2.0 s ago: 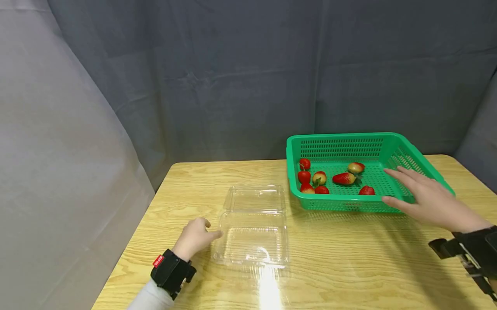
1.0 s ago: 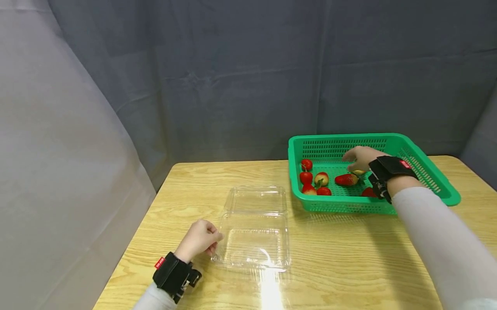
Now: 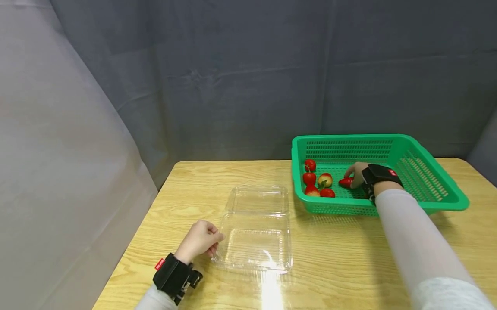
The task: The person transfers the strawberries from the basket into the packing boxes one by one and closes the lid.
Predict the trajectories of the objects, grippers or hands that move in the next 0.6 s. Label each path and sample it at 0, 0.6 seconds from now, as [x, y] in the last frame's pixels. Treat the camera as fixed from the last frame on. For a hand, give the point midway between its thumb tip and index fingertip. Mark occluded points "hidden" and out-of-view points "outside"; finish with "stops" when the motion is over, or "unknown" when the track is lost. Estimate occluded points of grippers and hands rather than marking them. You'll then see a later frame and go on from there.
long red and yellow strawberry: [347, 183] [340, 155]
right hand: [352, 181] [341, 156]

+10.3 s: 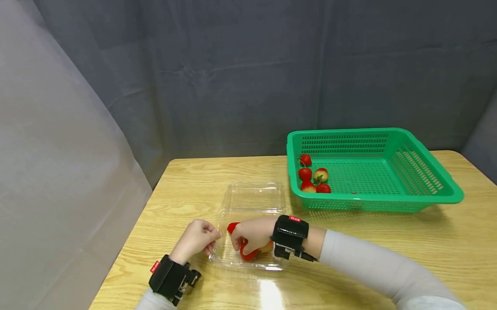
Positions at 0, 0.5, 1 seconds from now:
right hand: [251, 249] [249, 244] [294, 167]

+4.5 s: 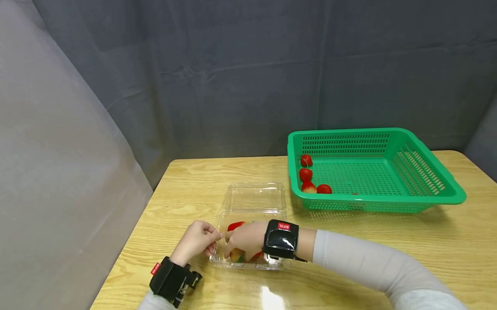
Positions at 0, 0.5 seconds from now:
right hand: [245, 255] [262, 201]

